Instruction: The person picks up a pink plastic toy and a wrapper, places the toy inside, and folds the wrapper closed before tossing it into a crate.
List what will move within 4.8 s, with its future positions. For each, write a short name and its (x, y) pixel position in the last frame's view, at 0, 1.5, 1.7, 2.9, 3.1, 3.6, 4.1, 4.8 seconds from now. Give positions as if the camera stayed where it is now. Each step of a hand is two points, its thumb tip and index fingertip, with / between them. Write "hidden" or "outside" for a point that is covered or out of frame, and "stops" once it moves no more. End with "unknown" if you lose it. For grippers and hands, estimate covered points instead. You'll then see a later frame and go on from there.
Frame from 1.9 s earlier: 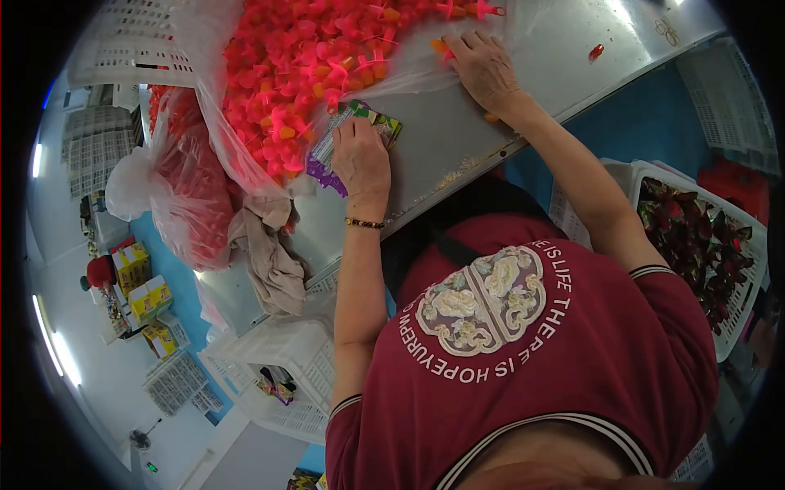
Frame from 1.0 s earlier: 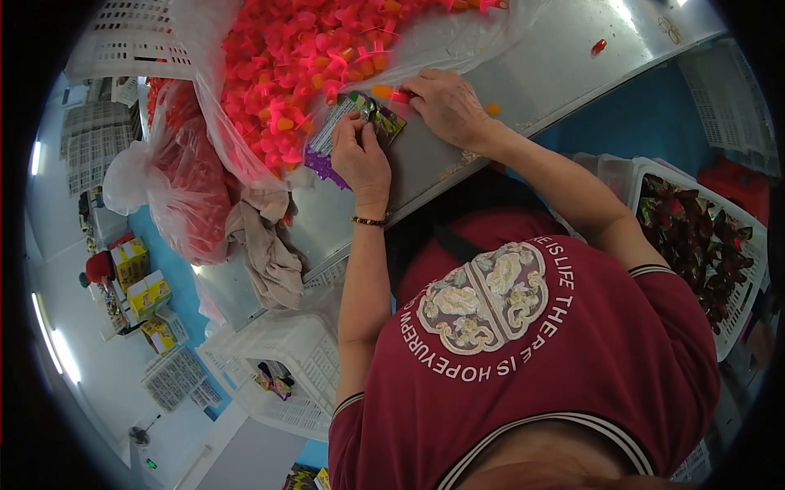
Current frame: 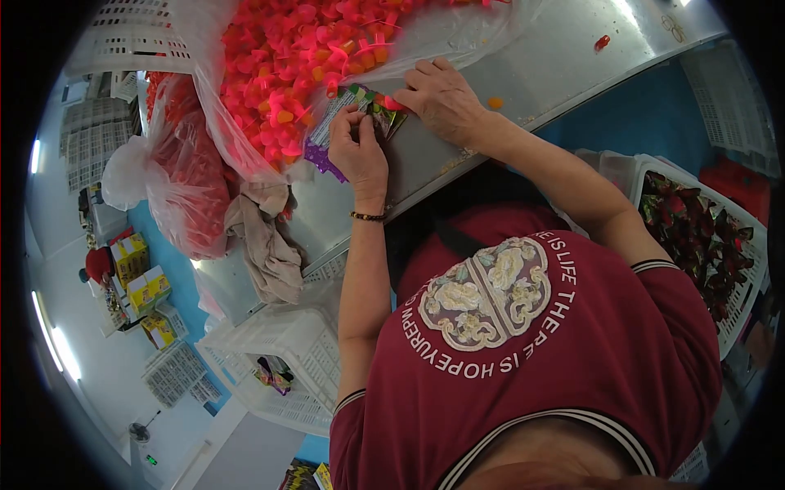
purple and green foil wrapper: (380, 115) (378, 129) (440, 64) (700, 281) (715, 219) hidden hidden hidden
pink and orange plastic toy: outside outside outside outside outside outside (390, 83) (402, 97)
purple and green foil wrapper: hidden hidden hidden (374, 114) (374, 114) (379, 111) (393, 110) (395, 115)
left hand: (367, 118)/(363, 115) (316, 113)/(316, 108) (331, 125)/(325, 116) (378, 126)/(368, 114) (378, 123)/(369, 116) (373, 116)/(370, 114) stops
right hand: (412, 102)/(407, 97) (422, 103)/(411, 90) (459, 76)/(447, 66) (688, 295)/(684, 297) (698, 227)/(700, 231) (492, 8)/(496, 10) (416, 87)/(422, 86) (427, 101)/(435, 100)

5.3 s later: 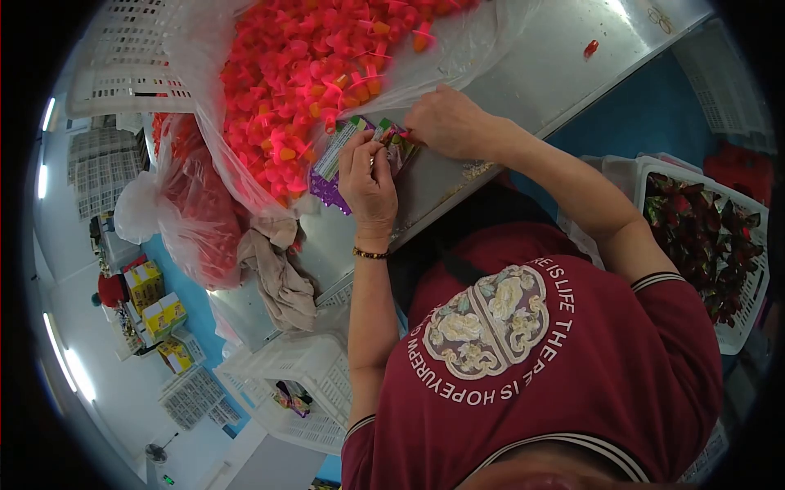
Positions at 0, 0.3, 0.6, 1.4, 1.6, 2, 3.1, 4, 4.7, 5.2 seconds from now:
purple and green foil wrapper: (394, 145) (396, 145) (394, 145) (494, 128) (644, 127) hidden hidden hidden hidden hidden
purple and green foil wrapper: hidden hidden hidden hidden (396, 145) (396, 145) (395, 141) (378, 141) (382, 141) (386, 142)
left hand: (379, 149)/(376, 145) (382, 146)/(379, 141) (382, 145)/(380, 142) (370, 152)/(368, 146) (383, 151)/(381, 144) (394, 157)/(389, 152) (400, 153)/(384, 136) (378, 152)/(375, 146) (378, 149)/(375, 146) (382, 147)/(378, 144)
right hand: (424, 133)/(431, 136) (420, 137)/(423, 136) (414, 143)/(414, 141) (555, 100)/(565, 95) (673, 140)/(674, 134) (718, 290)/(715, 293) (438, 1)/outside (444, 76)/(432, 45) (452, 82)/(427, 69) (415, 106)/(411, 93)

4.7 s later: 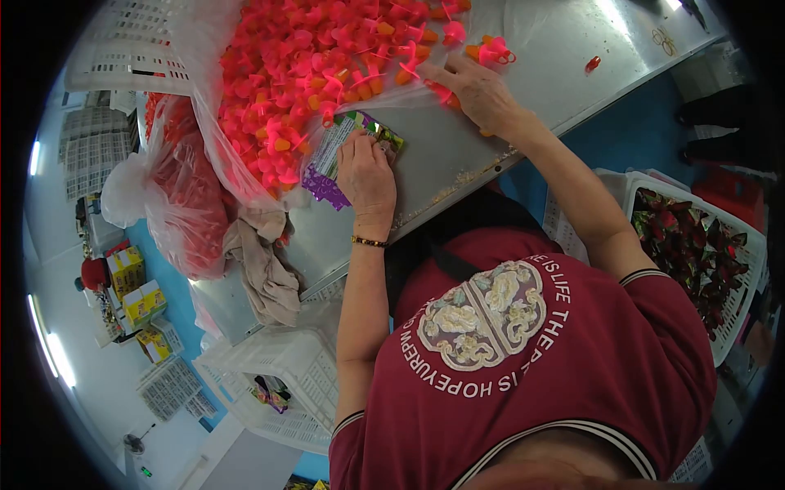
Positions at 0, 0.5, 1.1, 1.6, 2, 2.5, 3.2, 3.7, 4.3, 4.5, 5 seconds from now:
pink and orange plastic toy: (444, 93) (445, 88) (446, 83) (390, 123) (386, 119) (385, 131) (395, 135) hidden hidden hidden hidden
purple and green foil wrapper: (379, 138) (383, 139) (381, 141) (388, 145) (387, 144) (377, 145) (385, 146) (388, 147) (391, 137) (406, 137) (450, 104)
left hand: (375, 146)/(372, 143) (379, 144)/(375, 141) (374, 147)/(369, 147) (377, 145)/(374, 145) (378, 148)/(373, 148) (372, 149)/(369, 149) (375, 149)/(371, 147) (380, 148)/(374, 145) (374, 142)/(365, 142) (380, 139)/(372, 137) (368, 155)/(354, 139)
right hand: (454, 85)/(431, 70) (415, 106)/(412, 93) (463, 87)/(459, 73) (411, 125)/(411, 118) (412, 126)/(413, 117) (413, 127)/(407, 120) (420, 124)/(417, 120) (408, 139)/(399, 132) (407, 136)/(404, 134) (420, 127)/(412, 125) (470, 95)/(467, 93)

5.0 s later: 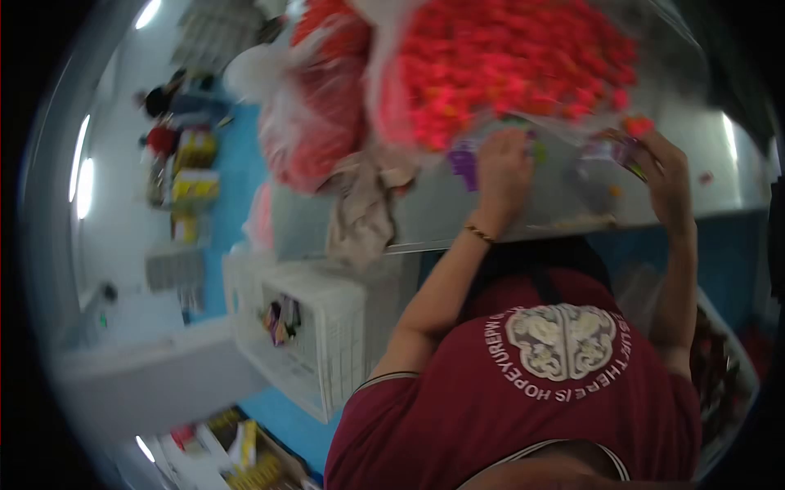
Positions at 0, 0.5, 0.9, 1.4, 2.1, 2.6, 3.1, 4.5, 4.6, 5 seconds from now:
purple and green foil wrapper: (616, 153) (734, 381) (696, 421) hidden hidden hidden hidden hidden hidden hidden
pink and orange plastic toy: (637, 125) (637, 125) (637, 125) (637, 125) (623, 133) (588, 142) (558, 141) (538, 146) (538, 145) hidden
left hand: (526, 158)/(523, 140) (531, 164)/(526, 141) (531, 166)/(528, 145) (532, 160)/(529, 153) (530, 155)/(527, 150) (523, 150)/(520, 144) (519, 139)/(517, 139) (517, 142)/(516, 138) (521, 143)/(521, 139) (525, 148)/(526, 142)
right hand: (634, 155)/(631, 152) (742, 352)/(740, 351) (692, 426)/(687, 431) (707, 217)/(710, 209) (642, 138)/(641, 131) (609, 150)/(606, 139) (579, 150)/(574, 138) (557, 146)/(549, 135) (553, 144)/(544, 130) (551, 144)/(538, 117)

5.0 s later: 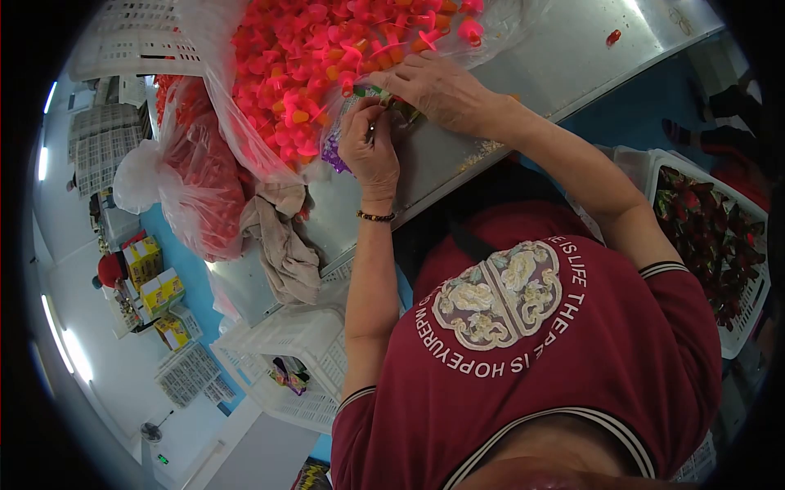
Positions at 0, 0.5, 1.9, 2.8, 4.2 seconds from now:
purple and green foil wrapper: (395, 113) (391, 105) (751, 232) hidden hidden
pink and orange plastic toy: (470, 31) (470, 31) (470, 31) (470, 31) (422, 63)
right hand: (408, 93)/(378, 74) (399, 108)/(373, 85) (742, 190)/(743, 192) (508, 44)/(517, 39) (449, 71)/(443, 57)

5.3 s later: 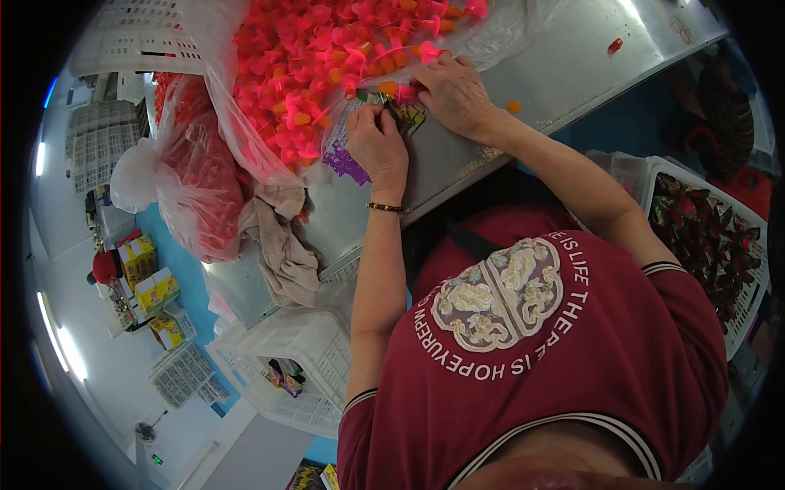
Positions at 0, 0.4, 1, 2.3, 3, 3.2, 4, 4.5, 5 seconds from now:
purple and green foil wrapper: (401, 115) (403, 116) (402, 115) (401, 112) (398, 109) (389, 112) (700, 153) (726, 266) hidden
left hand: (384, 112)/(380, 113) (383, 110)/(380, 112) (382, 113)/(379, 114) (389, 115)/(387, 110) (389, 117)/(385, 115) (376, 111)/(372, 110) (397, 126)/(394, 120) (401, 132)/(398, 122) (403, 135)/(392, 124)
right hand: (420, 92)/(419, 81) (421, 92)/(419, 81) (422, 91)/(419, 82) (418, 107)/(404, 95) (410, 110)/(393, 96) (408, 119)/(397, 111) (720, 164)/(717, 163) (723, 269)/(723, 274) (533, 41)/(529, 29)

